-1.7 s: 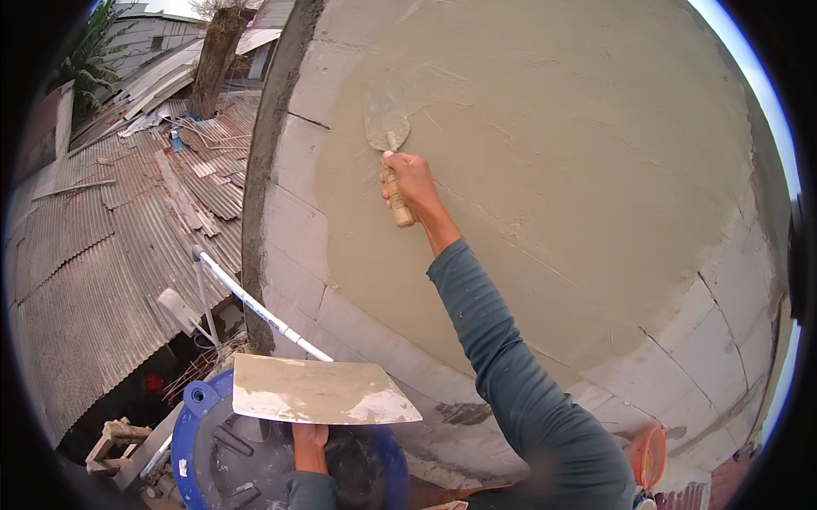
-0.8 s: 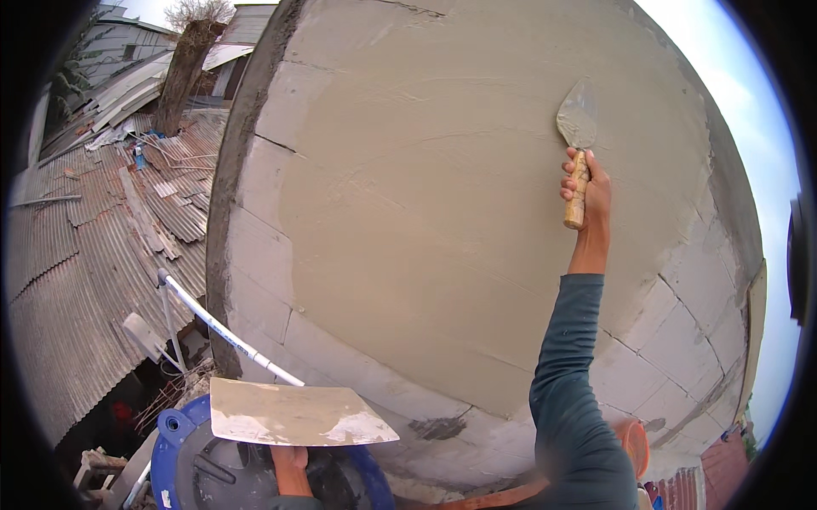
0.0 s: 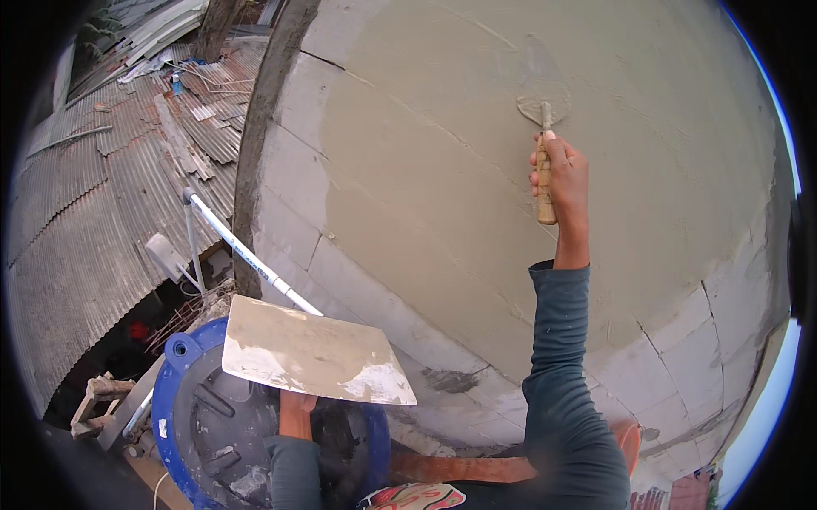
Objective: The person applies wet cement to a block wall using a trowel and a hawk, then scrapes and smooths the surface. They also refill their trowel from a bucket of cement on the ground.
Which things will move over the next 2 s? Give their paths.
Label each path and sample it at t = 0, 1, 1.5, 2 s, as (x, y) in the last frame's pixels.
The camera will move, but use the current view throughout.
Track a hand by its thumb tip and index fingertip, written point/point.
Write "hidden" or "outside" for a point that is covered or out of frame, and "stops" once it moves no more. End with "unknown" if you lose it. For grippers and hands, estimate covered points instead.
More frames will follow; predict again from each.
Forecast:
pointed trowel with wooden handle: (545, 117) (685, 393) (687, 414) (688, 435)
rectangular plastering hawk: (314, 353) (324, 238) (515, 8) (749, 192)
left hand: (292, 358)/(303, 344) (309, 225)/(320, 219) outside (754, 157)/(748, 127)
right hand: (549, 132)/(534, 144) (688, 404)/(678, 392) unknown

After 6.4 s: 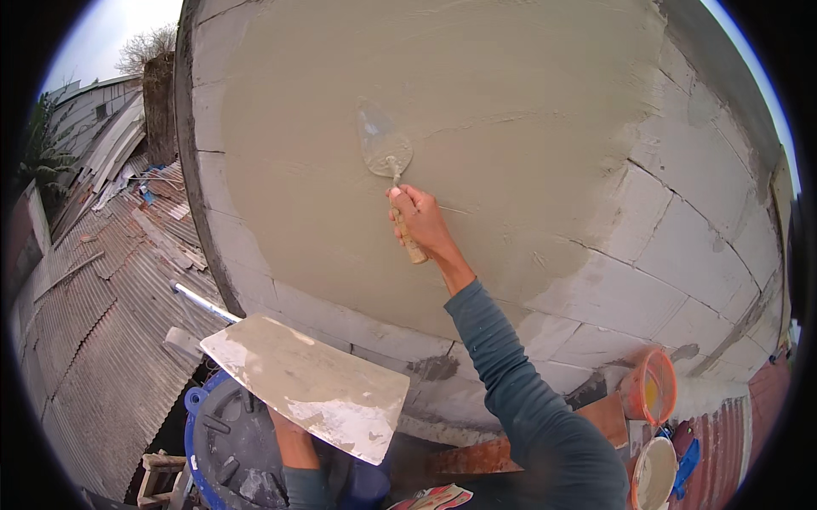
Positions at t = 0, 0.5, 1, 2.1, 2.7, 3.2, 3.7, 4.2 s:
pointed trowel with wooden handle: (392, 166) (487, 160) (507, 175) (348, 382) (319, 362) (385, 392) (396, 338) (437, 343)
rectangular plastering hawk: hidden (301, 386) (300, 382) (276, 370) (284, 361) (288, 342) (356, 332) (374, 317)
right hand: (396, 191)/(390, 204) (492, 187)/(485, 194) (519, 200)/(498, 201) (376, 414)/(373, 395) (355, 368)/(334, 386) (418, 408)/(402, 418) (401, 378)/(407, 358) (433, 391)/(442, 370)

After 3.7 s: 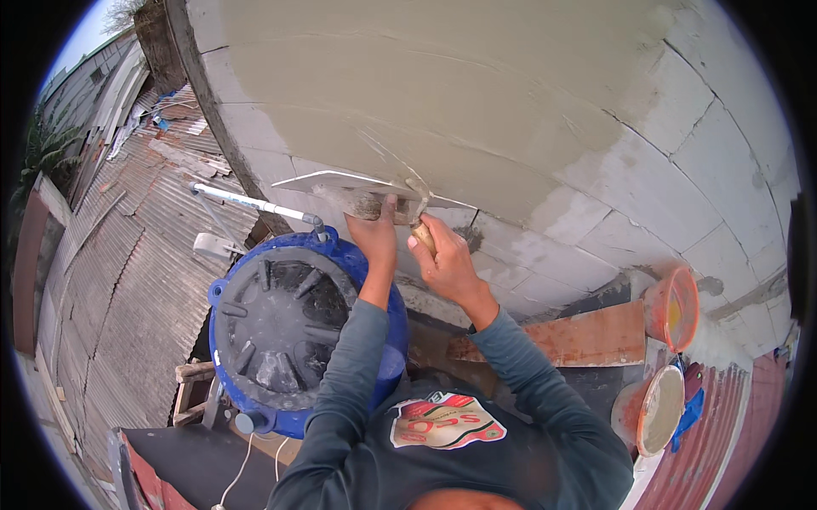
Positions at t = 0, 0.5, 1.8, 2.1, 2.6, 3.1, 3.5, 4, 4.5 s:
pointed trowel with wooden handle: (411, 194) (456, 204) (464, 209) (472, 250) (473, 229) (481, 277) (493, 255) (406, 220) (246, 49)
rectangular plastering hawk: (373, 195) (398, 178) (405, 194) (386, 191) (398, 219) (372, 210) (360, 218) (345, 207) (312, 249)
left hand: (394, 196)/(362, 190) (412, 187)/(383, 178) (418, 197)/(387, 190) (399, 193)/(365, 189) (422, 220)/(384, 214) (386, 211)/(352, 206) (368, 231)/(358, 220) (365, 219)/(350, 206) (315, 259)/(315, 244)
right hand: (415, 238)/(422, 216) (450, 257)/(460, 234) (450, 253)/(464, 231) (469, 301)/(480, 276) (451, 271)/(466, 260) (483, 324)/(491, 299) (509, 303)/(509, 276) (435, 268)/(429, 235) (255, 66)/(261, 71)

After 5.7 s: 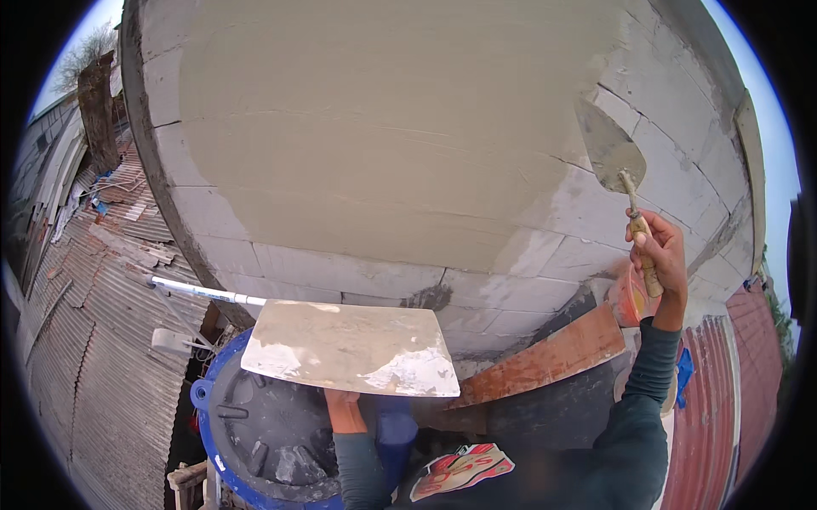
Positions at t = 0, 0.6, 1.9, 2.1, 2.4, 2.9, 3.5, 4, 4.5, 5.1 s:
pointed trowel with wooden handle: (625, 178) (706, 381) (686, 444) (692, 434) (706, 395) (581, 390) outside outside outside outside
rectangular plastering hawk: (351, 348) (504, 386) (648, 289) stops
left hand: (331, 358)/(334, 341) (444, 418)/(442, 409) (610, 279)/(605, 265) (603, 285)/(600, 280) (594, 323)/(580, 309) (464, 501)/(439, 498) unknown
right hand: (638, 228)/(629, 208) (691, 415)/(698, 403) (674, 469)/(678, 463) (681, 458)/(684, 450) (696, 424)/(698, 416) (605, 414)/(590, 400) outside outside outside outside

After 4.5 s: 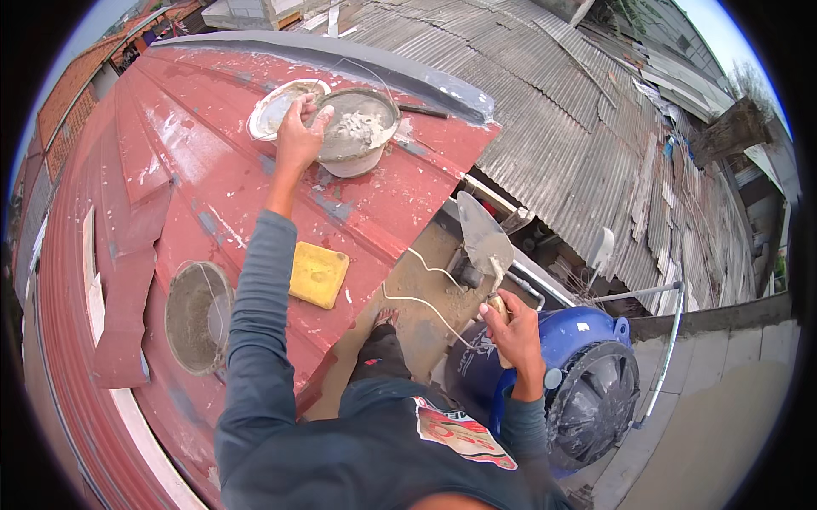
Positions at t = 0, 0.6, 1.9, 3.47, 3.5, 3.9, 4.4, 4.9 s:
pointed trowel with wooden handle: (493, 264) (518, 266) (530, 484) (420, 357) (420, 357) (418, 366) (417, 365) (409, 348)
grey bucket of wet cement with wire handle: (354, 131) (350, 129) (435, 416) (403, 354) stops
left hand: (331, 111)/(309, 98) (364, 88)/(333, 91) (443, 388)/(428, 398) (378, 377)/(372, 369) (380, 382)/(373, 373) (386, 370)/(376, 359) (389, 380)/(378, 369) (396, 389)/(385, 378)
right hand: (484, 309)/(493, 295) (504, 299)/(509, 295) outside/(510, 504) (420, 370)/(421, 373) (418, 368)/(418, 371) (419, 385)/(422, 381) (410, 379)/(411, 381) (409, 361)/(409, 362)

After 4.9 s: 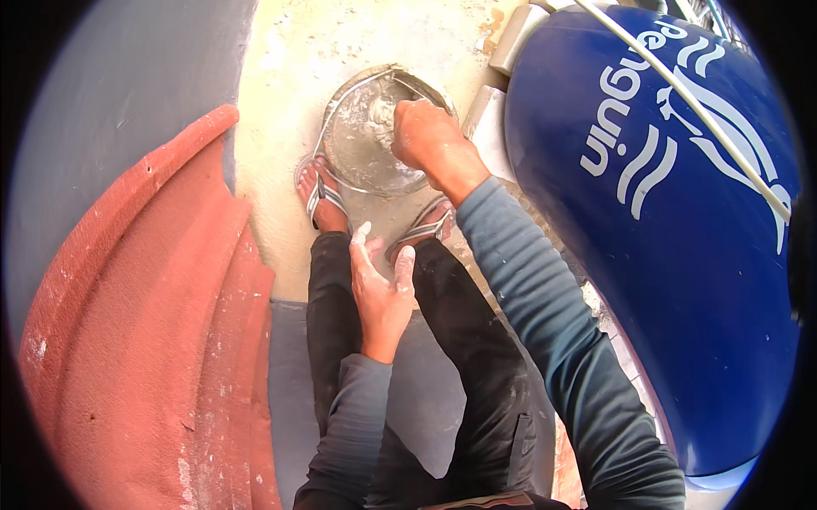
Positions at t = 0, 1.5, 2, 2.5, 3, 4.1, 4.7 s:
pointed trowel with wooden handle: (406, 102) (432, 150) (424, 148) (430, 146) (415, 135) (424, 137) (415, 166)
left hand: (412, 250)/(369, 223) (415, 271)/(373, 238) (403, 262)/(360, 233) (393, 261)/(350, 234) (392, 259)/(348, 232) (392, 252)/(350, 224) (396, 252)/(350, 224)
right hand: (419, 141)/(419, 143) (439, 200)/(441, 187) (437, 202)/(441, 187) (442, 185)/(441, 188) (435, 184)/(434, 186) (431, 175)/(438, 174) (430, 215)/(430, 209)

